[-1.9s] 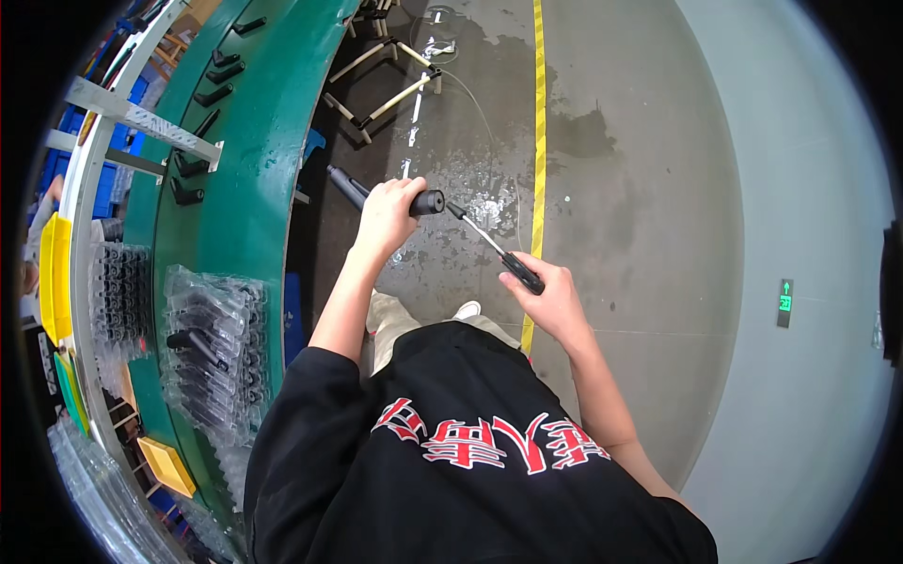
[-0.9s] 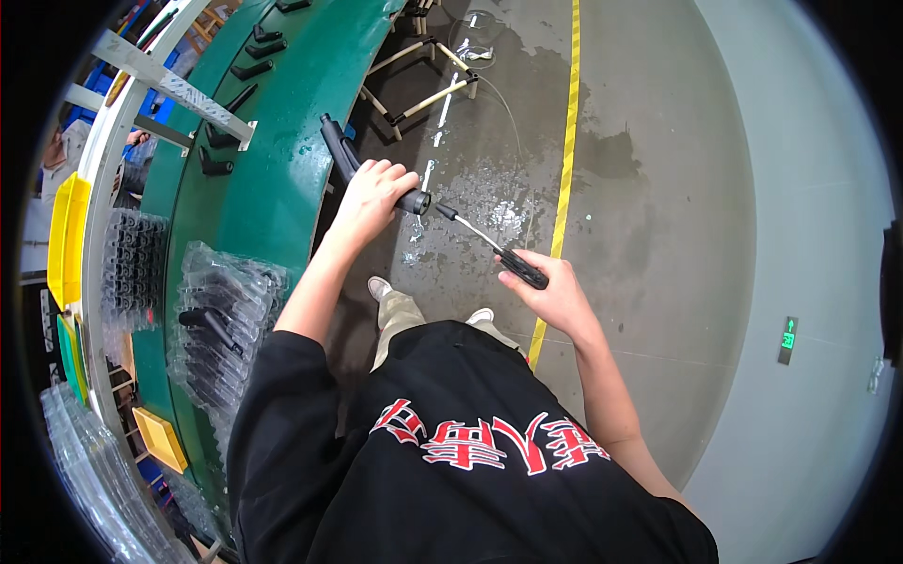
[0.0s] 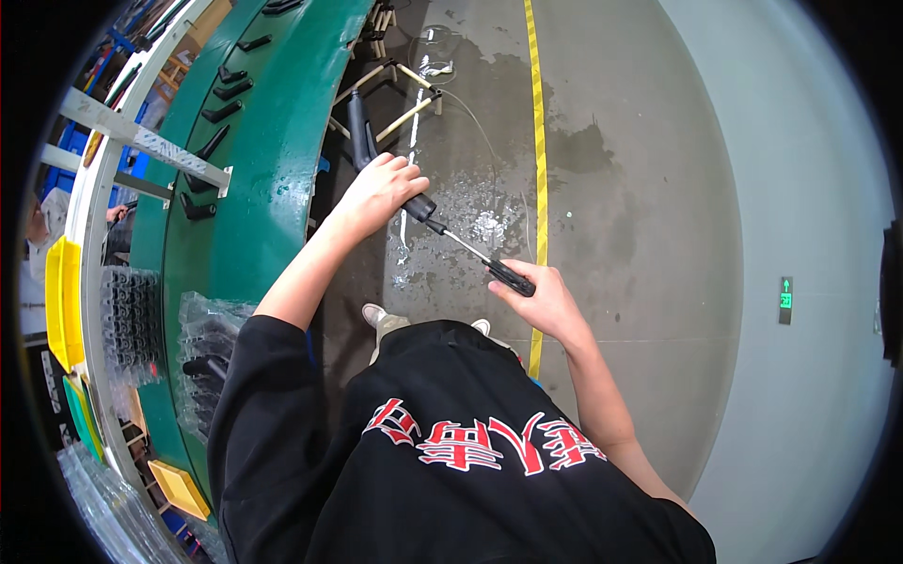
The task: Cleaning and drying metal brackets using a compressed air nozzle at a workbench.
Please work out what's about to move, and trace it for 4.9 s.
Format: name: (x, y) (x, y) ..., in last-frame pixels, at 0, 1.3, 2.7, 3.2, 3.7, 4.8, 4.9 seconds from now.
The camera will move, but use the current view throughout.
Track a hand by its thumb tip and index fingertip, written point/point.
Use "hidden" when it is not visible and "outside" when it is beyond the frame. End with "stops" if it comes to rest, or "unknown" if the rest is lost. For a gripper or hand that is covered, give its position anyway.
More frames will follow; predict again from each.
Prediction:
black air blow gun with metal nozzle: (502, 271) (532, 312) (412, 263) (374, 249) (382, 257) (514, 322) (521, 323)
black angled bracket: (375, 164) (399, 218) (210, 239) (191, 219) stops
black angled bracket: (207, 367) (207, 367) (207, 367) (207, 367) (203, 366) (415, 218) (430, 219)
left hand: (411, 196)/(415, 189) (375, 164)/(383, 175) (201, 233)/(211, 235) (155, 290)/(158, 292) (235, 360)/(214, 372) (407, 191)/(414, 202) (420, 189)/(424, 201)
right hand: (501, 289)/(500, 277) (525, 326)/(527, 306) (404, 277)/(407, 268) (371, 266)/(373, 255) (381, 274)/(379, 265) (511, 337)/(513, 314) (517, 334)/(519, 313)

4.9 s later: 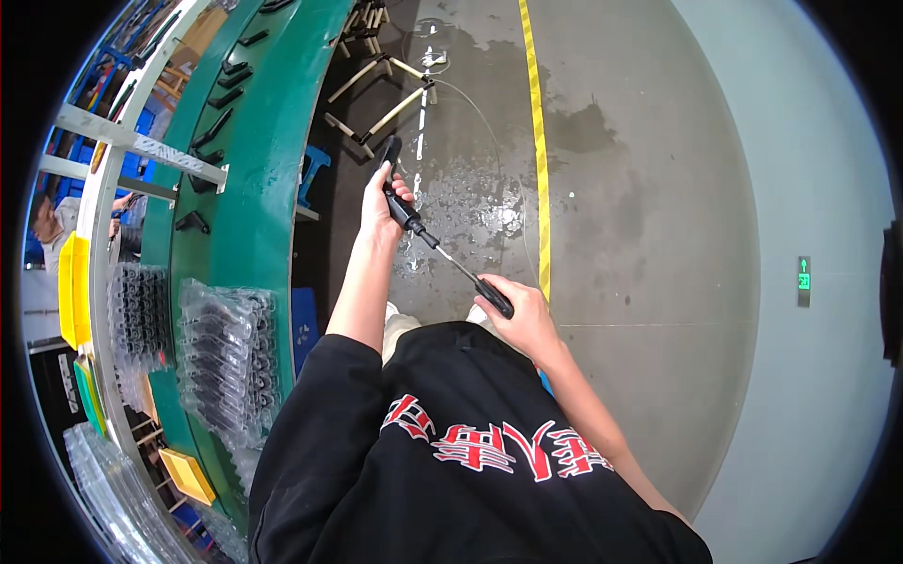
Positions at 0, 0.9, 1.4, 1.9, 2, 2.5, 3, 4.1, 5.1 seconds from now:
black air blow gun with metal nozzle: (487, 290) (516, 284) (513, 290) (513, 285) (513, 282) (523, 250) (520, 284) (501, 304) (522, 251)
black angled bracket: (391, 190) (431, 194) (422, 184) (446, 199) (448, 202) (458, 214) (420, 216) (395, 205) (471, 240)
left hand: (385, 165)/(390, 176) (422, 163)/(436, 174) (405, 170)/(433, 181) (432, 182)/(460, 201) (437, 184)/(462, 205) (448, 198)/(467, 222) (405, 194)/(424, 205) (379, 188)/(407, 197) (476, 244)/(476, 262)
right hand: (483, 303)/(485, 281) (516, 297)/(517, 281) (514, 303)/(513, 287) (513, 299)/(513, 287) (513, 297)/(514, 283) (523, 265)/(525, 256) (515, 295)/(517, 280) (501, 316)/(500, 305) (520, 264)/(524, 256)

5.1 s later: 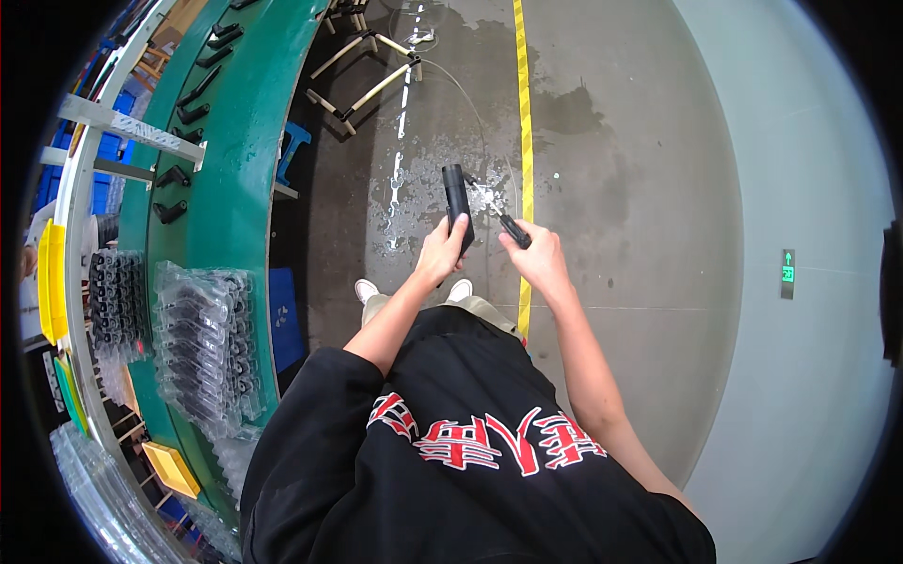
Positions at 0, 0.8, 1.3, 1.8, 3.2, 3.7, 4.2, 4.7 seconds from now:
black air blow gun with metal nozzle: (511, 227) (486, 282) (486, 282) (486, 283) (482, 270) (479, 253) (535, 189) (489, 300)
black angled bracket: (459, 214) (392, 197) (391, 196) (389, 194) (396, 184) (408, 188) (450, 213) (384, 205)
left hand: (463, 219)/(462, 239) (388, 175)/(390, 183) unknown
right hand: (509, 240)/(512, 232) (482, 295)/(483, 281) unknown

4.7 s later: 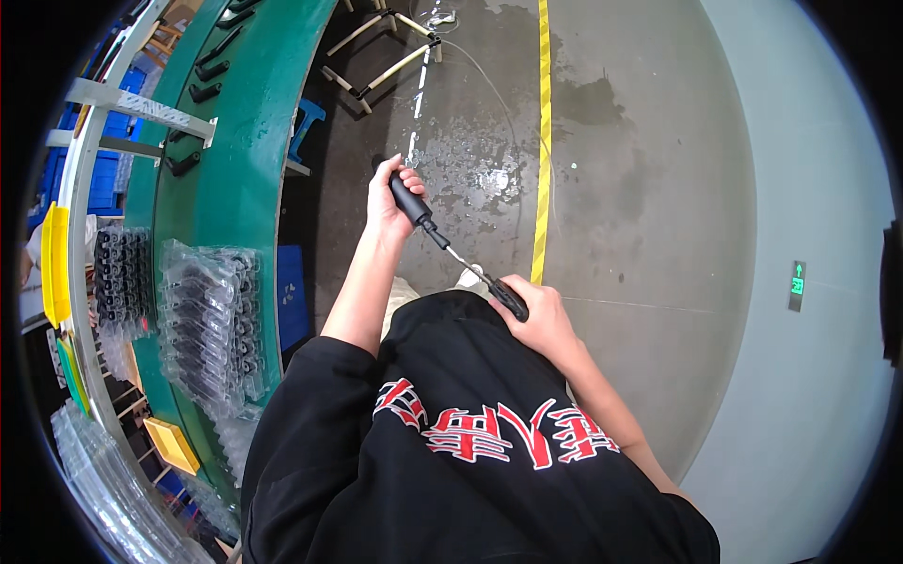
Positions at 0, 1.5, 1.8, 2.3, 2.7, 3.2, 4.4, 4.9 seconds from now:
black air blow gun with metal nozzle: (502, 293) (548, 153) (553, 181) (464, 175) (438, 287) (435, 291) (452, 288) (454, 294)
black angled bracket: (399, 189) (484, 217) (469, 258) (408, 236) (341, 193) (363, 189) (381, 201) (355, 229)
left hand: (397, 159)/(398, 167) (478, 297)/(470, 282) (459, 322)/(454, 302) (409, 279)/(401, 270) (351, 178)/(356, 185) (353, 163)/(358, 166) (393, 226)/(391, 212) (373, 231)/(366, 222)
right hand: (500, 303)/(503, 291) (516, 183)/(508, 145) (514, 215)/(492, 146) (418, 198)/(428, 158) (423, 304)/(430, 269) (419, 305)/(431, 281) (437, 299)/(451, 287) (436, 304)/(449, 292)

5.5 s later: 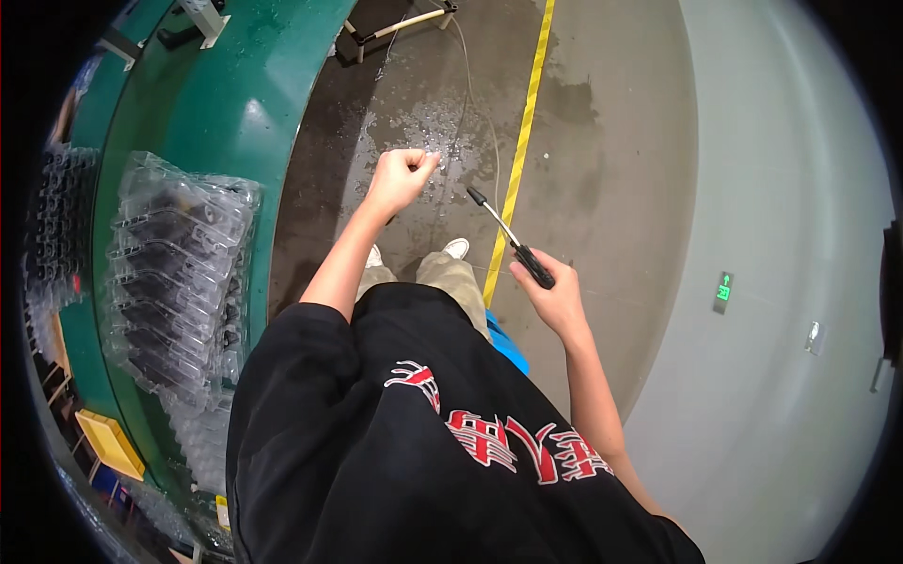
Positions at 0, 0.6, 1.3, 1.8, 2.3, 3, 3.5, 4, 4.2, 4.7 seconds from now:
black air blow gun with metal nozzle: (528, 261) (530, 262) (529, 249) (565, 218) (531, 162) (524, 153) (474, 101) (444, 94) (466, 108) (545, 187)
black angled bracket: (396, 177) (388, 180) (388, 186) (472, 198) (445, 143) (194, 102) (148, 65) stops
clear plastic tray: (181, 275) (181, 275) (181, 275) (181, 275) (181, 275) (181, 275) (181, 275) (195, 290) (183, 290) (245, 88)
left hand: (437, 159)/(418, 174) (486, 192)/(463, 192) (483, 180)/(453, 198) (398, 81)/(426, 103) (485, 142)/(469, 136) (215, 101)/(190, 115) (116, 156)/(102, 162) (166, 367)/(156, 395) (153, 373)/(146, 389) (171, 123)/(151, 136)
right hand: (512, 269)/(517, 259) (522, 276)/(526, 258) (523, 266)/(524, 255) (549, 233)/(545, 211) (520, 182)/(509, 167) (514, 162)/(511, 157) (462, 116)/(460, 116) (438, 110)/(435, 110) (459, 124)/(456, 124) (536, 196)/(534, 192)

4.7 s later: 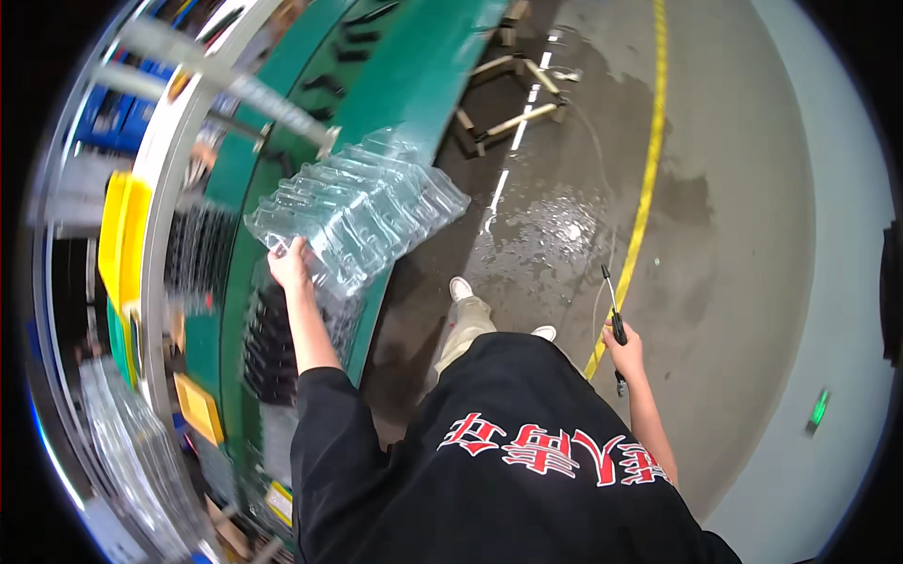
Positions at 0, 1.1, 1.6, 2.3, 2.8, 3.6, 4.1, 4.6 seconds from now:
black air blow gun with metal nozzle: (618, 326) (615, 391) (631, 369) (563, 281) (504, 321) (451, 352) stops
clear plastic tray: (358, 211) outside (565, 47) (292, 469) (284, 457) (287, 454) (278, 457) (296, 460)
left hand: (297, 237)/(282, 239) outside (474, 46)/(473, 48) (334, 501)/(339, 498) (327, 459)/(333, 456) (329, 451)/(314, 455) (312, 466)/(307, 462) (339, 470)/(333, 467)
right hand: (607, 334)/(607, 329) (608, 384)/(612, 378) (618, 368)/(622, 358) (554, 294)/(550, 287) (496, 333)/(495, 323) (446, 365)/(447, 354) stops

